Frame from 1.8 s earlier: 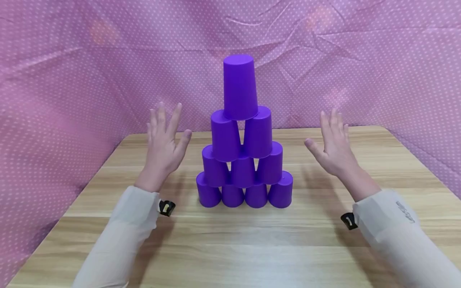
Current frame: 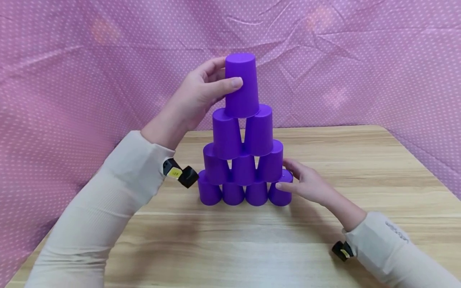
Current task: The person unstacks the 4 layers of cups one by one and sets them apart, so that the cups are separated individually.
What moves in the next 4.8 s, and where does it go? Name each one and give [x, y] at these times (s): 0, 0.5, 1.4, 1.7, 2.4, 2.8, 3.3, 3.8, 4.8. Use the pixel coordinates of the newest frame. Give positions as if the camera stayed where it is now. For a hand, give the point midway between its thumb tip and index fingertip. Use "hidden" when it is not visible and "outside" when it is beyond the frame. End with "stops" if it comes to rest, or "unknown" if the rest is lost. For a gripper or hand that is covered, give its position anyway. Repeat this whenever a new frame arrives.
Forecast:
purple plastic cup: [241, 86] [242, 85] [233, 79] [216, 76] [191, 89] [186, 104] [180, 119] [171, 134] [167, 152]
left hand: [235, 72] [241, 79] [233, 75] [216, 72] [192, 86] [185, 100] [179, 115] [167, 129] [162, 148]

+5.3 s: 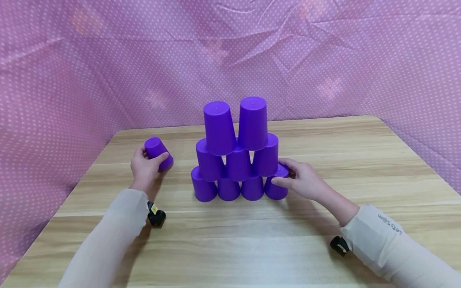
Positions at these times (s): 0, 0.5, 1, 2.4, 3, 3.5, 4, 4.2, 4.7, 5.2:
left hand: [155, 150] [153, 151] [153, 152] [146, 121] [178, 109] [204, 117] [215, 125] stops

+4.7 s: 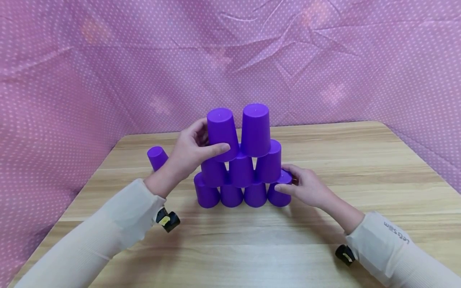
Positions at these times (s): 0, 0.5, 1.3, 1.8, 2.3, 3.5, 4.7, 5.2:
purple plastic cup: [223, 134] [221, 132] [202, 124] [179, 122] [163, 132] [150, 163] [146, 175] [146, 176]
left hand: [221, 135] [220, 133] [201, 122] [179, 121] [164, 131] [147, 161] [143, 172] [142, 173]

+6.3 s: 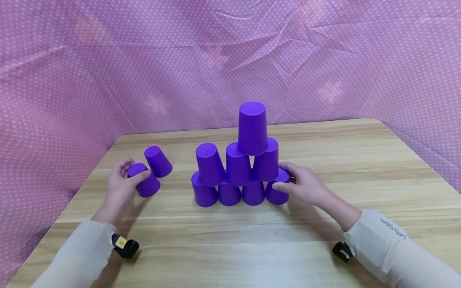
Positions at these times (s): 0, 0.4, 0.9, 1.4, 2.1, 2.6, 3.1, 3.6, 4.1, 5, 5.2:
purple plastic cup: [252, 128] [252, 128] [252, 128] [252, 128] [252, 128] [252, 128] [253, 129] [253, 128] [249, 116] [166, 96] [140, 90]
left hand: [136, 164] [135, 147] [162, 134] [188, 124] [223, 118] [245, 125] [253, 122] [250, 121] [243, 107] unknown

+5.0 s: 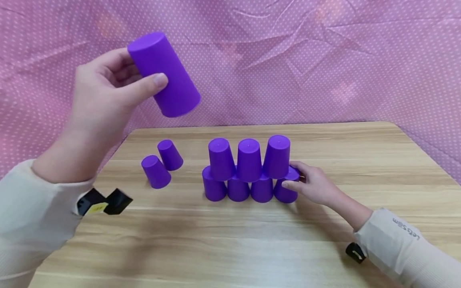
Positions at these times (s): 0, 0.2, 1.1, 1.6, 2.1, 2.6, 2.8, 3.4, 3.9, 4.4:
purple plastic cup: [190, 96] [159, 88] [168, 126] [173, 142] [179, 153] [179, 159] [180, 162] [180, 166] stops

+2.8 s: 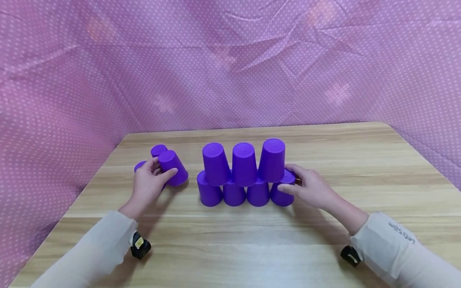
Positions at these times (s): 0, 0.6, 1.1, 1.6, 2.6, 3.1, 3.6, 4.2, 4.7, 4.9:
left hand: [166, 162] [165, 167] [164, 170] [163, 171] [159, 157] [177, 144] [197, 144] [209, 149] [213, 150] [213, 150]

